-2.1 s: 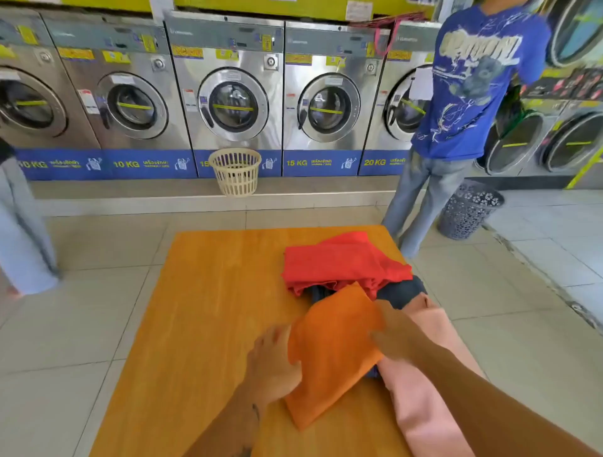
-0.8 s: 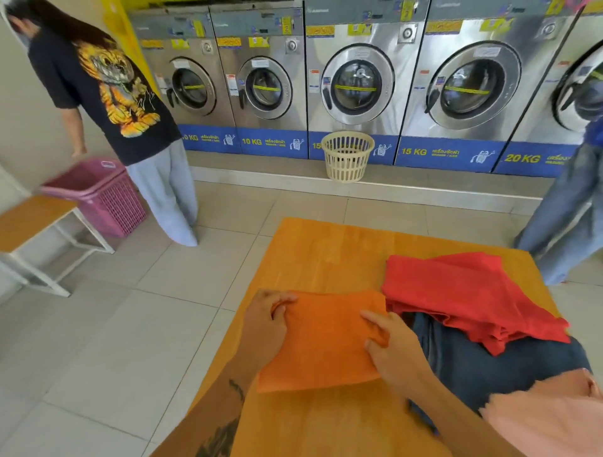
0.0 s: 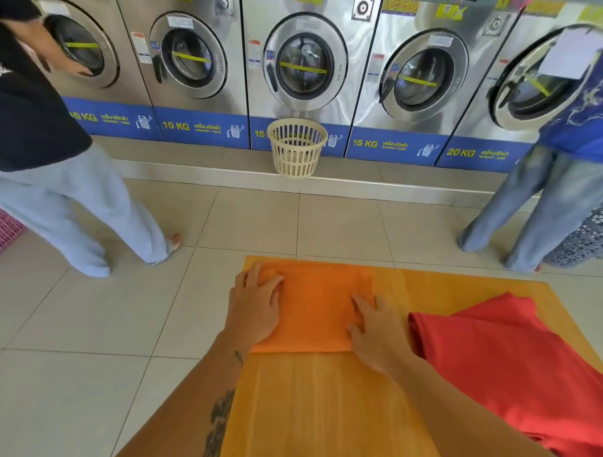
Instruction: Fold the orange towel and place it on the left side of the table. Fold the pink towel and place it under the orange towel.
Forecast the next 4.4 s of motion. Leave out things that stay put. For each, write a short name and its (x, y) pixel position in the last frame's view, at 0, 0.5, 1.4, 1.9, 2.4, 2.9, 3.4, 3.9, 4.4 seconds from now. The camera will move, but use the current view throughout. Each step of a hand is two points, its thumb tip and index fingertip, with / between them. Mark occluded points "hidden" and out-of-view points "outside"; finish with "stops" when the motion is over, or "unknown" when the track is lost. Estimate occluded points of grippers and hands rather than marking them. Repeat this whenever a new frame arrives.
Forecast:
pink folded towel: outside outside outside outside outside outside outside outside (324, 440)
left hand: (276, 290)/(282, 277) (310, 360)/(330, 339) outside outside outside outside outside outside (258, 416)/(239, 358)
right hand: (348, 321)/(355, 290) (456, 428)/(432, 379) outside outside outside outside outside outside (383, 423)/(366, 380)

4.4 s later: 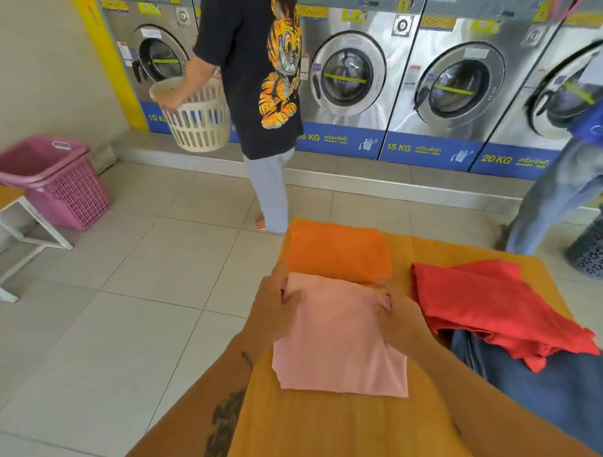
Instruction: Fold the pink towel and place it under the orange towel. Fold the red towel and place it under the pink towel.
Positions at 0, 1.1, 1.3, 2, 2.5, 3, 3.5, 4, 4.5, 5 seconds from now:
pink folded towel: (339, 335) (346, 327) (333, 313) stops
red folded towel: (476, 302) (476, 302) (476, 302) (487, 306) (478, 317) (483, 322) (448, 330) (335, 410) (355, 389) (354, 415)
left hand: (300, 291)/(290, 258) (349, 298)/(350, 276) (431, 300)/(429, 273) (459, 308)/(442, 280) (454, 328)/(446, 300) (456, 334)/(470, 302) (400, 347)/(404, 304) (284, 440)/(298, 386) (300, 410)/(316, 359) (293, 435)/(302, 370)
right hand: (379, 308)/(370, 282) (399, 328)/(394, 291) (516, 334)/(508, 297) (547, 323)/(545, 294) (536, 321)/(540, 293) (532, 327)/(528, 287) (507, 337)/(513, 288) (379, 450)/(397, 398) (396, 403)/(432, 346) (403, 420)/(416, 349)

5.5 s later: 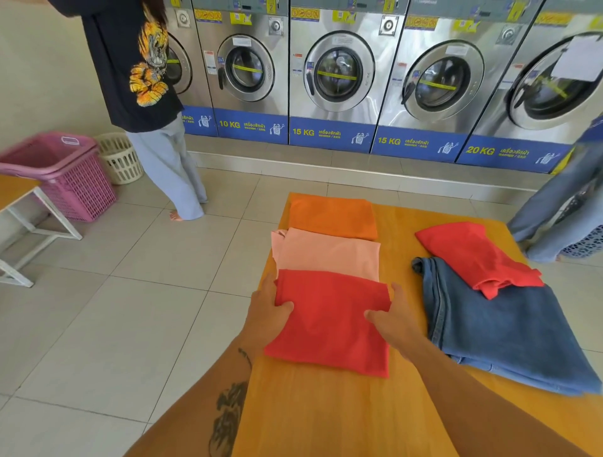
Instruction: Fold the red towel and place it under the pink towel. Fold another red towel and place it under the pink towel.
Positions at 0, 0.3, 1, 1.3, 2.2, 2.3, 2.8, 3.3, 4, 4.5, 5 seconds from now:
red folded towel: (332, 320) (330, 327) (328, 340) (325, 344) (284, 320) stops
red folded towel: (476, 257) (476, 257) (476, 257) (476, 257) (476, 257) (476, 257) (461, 254) (489, 273) (507, 314) (413, 326) (313, 369)
left hand: (291, 300)/(280, 269) (301, 299)/(285, 269) (286, 313)/(279, 279) (283, 327)/(270, 289) (464, 284)/(466, 261) (479, 288)/(476, 261) (460, 285)/(487, 277) (447, 237)/(446, 222) (488, 294)/(461, 270) (363, 318)/(367, 279) (252, 383)/(273, 351)
right hand: (364, 314)/(389, 281) (357, 309)/(387, 294) (363, 327)/(386, 297) (360, 338)/(384, 307) (535, 300)/(540, 286) (533, 292)/(542, 277) (501, 249)/(522, 253) (543, 266)/(539, 247) (584, 313)/(583, 271) (466, 326)/(469, 281) (354, 387)/(354, 342)

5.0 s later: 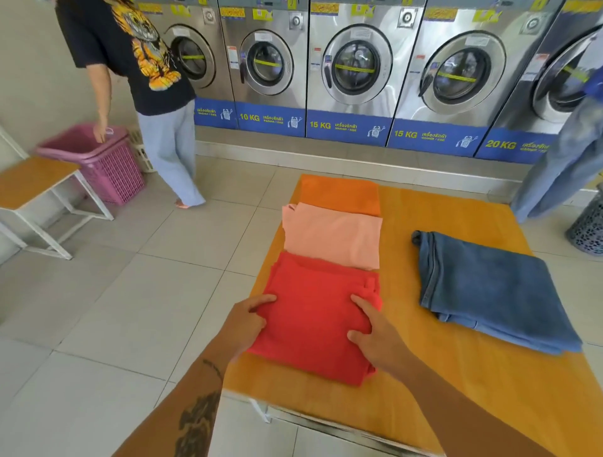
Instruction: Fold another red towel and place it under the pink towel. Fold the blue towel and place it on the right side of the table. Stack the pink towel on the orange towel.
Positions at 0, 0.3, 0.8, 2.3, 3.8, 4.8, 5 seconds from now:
red folded towel: (314, 319) (317, 321) (319, 300) stops
folded blue denim cloth: (492, 291) (492, 291) (492, 291) (472, 214) (468, 220) stops
left hand: (260, 322)/(278, 297) (260, 300)/(272, 282) (405, 288)/(422, 270) (457, 218)/(440, 194) (316, 227)/(319, 215) (306, 224)/(313, 205) (304, 220)/(309, 203)
right hand: (347, 330)/(349, 294) (370, 328)/(372, 291) (509, 329)/(505, 303) (496, 222)/(502, 202) (399, 233)/(398, 224) (351, 232)/(358, 215) (353, 233)/(358, 214)

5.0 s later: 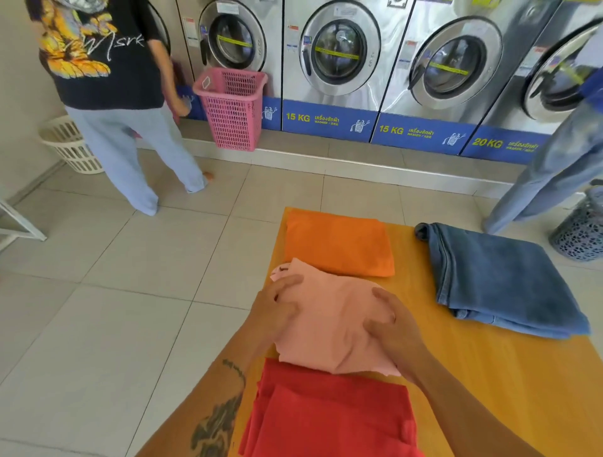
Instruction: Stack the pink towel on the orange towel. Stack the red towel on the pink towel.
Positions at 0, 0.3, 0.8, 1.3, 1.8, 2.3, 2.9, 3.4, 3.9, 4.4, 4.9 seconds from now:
pink folded towel: (332, 318) (338, 268) (335, 238) (347, 262) stops
red folded towel: (339, 383) (339, 383) (339, 383) (339, 383) (339, 383) (339, 383) (339, 383) (339, 383) (339, 383) (339, 383) (341, 450)
red folded towel: (332, 427) (332, 427) (332, 427) (332, 427) outside (343, 445) (347, 448) (361, 381) (356, 206) (346, 231) (347, 246)
left hand: (297, 306)/(304, 276) (294, 254)/(299, 228) (305, 241)/(306, 228) (281, 283)/(292, 266) (289, 449)/(267, 392) (289, 434)/(254, 382) (309, 430)/(283, 374) (297, 363)/(311, 322) (305, 202)/(323, 169) (291, 239)/(302, 216) (287, 404)/(280, 360)
right hand: (367, 321)/(371, 288) (378, 273)/(378, 240) (368, 259)/(367, 246) (383, 299)/(385, 272) (398, 450)/(388, 402) (405, 426)/(407, 371) (387, 442)/(399, 374) (408, 360)/(411, 320) (391, 208)/(399, 180) (388, 245)/(404, 223) (402, 393)/(401, 357)

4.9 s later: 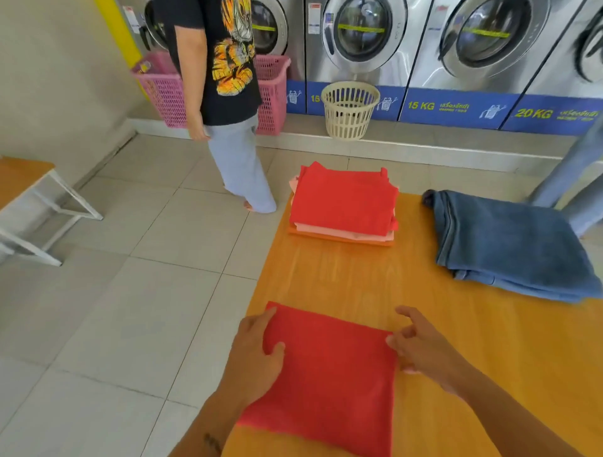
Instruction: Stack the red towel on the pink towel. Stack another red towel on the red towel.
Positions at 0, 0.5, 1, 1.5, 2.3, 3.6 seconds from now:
red folded towel: (325, 379) (373, 345) (364, 344) (354, 215) (347, 197) (334, 203)
left hand: (281, 340)/(277, 304) (324, 337)/(317, 304) (342, 334)/(329, 303) (314, 182)/(319, 157) (307, 183)/(301, 187) (329, 161)/(335, 155)
right hand: (387, 338)/(391, 310) (434, 342)/(452, 302) (398, 353)/(420, 318) (391, 203)/(398, 174) (385, 198)/(385, 179) (341, 179)/(360, 165)

